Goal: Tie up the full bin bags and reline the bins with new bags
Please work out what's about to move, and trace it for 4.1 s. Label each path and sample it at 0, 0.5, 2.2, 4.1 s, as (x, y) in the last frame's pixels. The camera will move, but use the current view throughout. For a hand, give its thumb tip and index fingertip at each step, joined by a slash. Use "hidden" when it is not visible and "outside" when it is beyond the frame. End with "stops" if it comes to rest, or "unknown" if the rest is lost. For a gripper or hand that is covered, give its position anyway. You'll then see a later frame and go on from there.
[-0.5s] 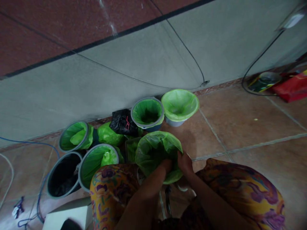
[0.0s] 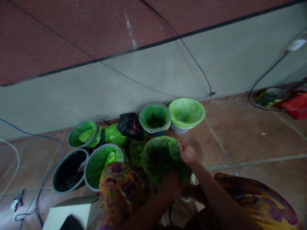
left hand: (181, 184)/(178, 175) (175, 186)/(173, 172) (168, 179)/(168, 177) (146, 148)/(146, 147)
right hand: (180, 144)/(180, 141) (179, 147)/(180, 142) (156, 146)/(155, 146) (175, 141)/(175, 141)

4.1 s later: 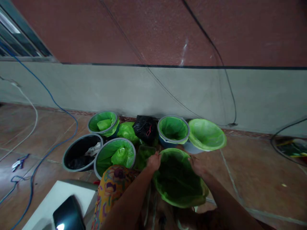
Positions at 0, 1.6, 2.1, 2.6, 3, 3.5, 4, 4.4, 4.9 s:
brownish bin lined with a green bag: (179, 178) (179, 174) (177, 176) (179, 176) (178, 177) (181, 174) (182, 179) (179, 180) (180, 170)
left hand: (160, 155)/(158, 153) (175, 144)/(176, 140) (171, 148)/(171, 148) (182, 147)/(183, 143) (179, 150)/(176, 150) (164, 153)/(162, 155) (181, 152)/(182, 146) (179, 153)/(176, 152) (164, 151)/(161, 153)
right hand: (189, 158)/(189, 158) (199, 157)/(194, 156) unknown

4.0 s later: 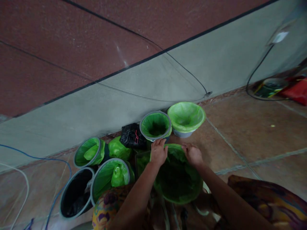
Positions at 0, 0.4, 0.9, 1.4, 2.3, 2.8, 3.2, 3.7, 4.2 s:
brownish bin lined with a green bag: (177, 174) (177, 174) (175, 164) (176, 167) (175, 166) (175, 168) (173, 167) (173, 171) (172, 171)
left hand: (166, 148)/(166, 142) (167, 148)/(166, 148) (154, 154)/(153, 156) (166, 145)/(165, 139) (168, 140)/(168, 136) (168, 142)/(167, 143) (154, 147)/(154, 149) (163, 145)/(161, 139) (156, 147)/(160, 143)
right hand: (184, 146)/(182, 145) (186, 153)/(187, 157) (187, 153)/(191, 147) (188, 145)/(187, 145) (183, 139)/(181, 139) (182, 144)/(182, 144) (185, 145)/(190, 141) (178, 145)/(178, 143) (184, 147)/(183, 149)

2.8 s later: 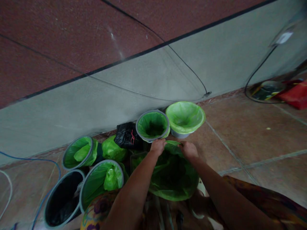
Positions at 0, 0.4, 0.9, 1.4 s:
left hand: (166, 143)/(165, 144) (151, 148)/(151, 150) (160, 147)/(158, 140) (153, 148)/(157, 144)
right hand: (180, 146)/(180, 146) (183, 147)/(188, 142) (177, 147)/(176, 145) (182, 150)/(181, 151)

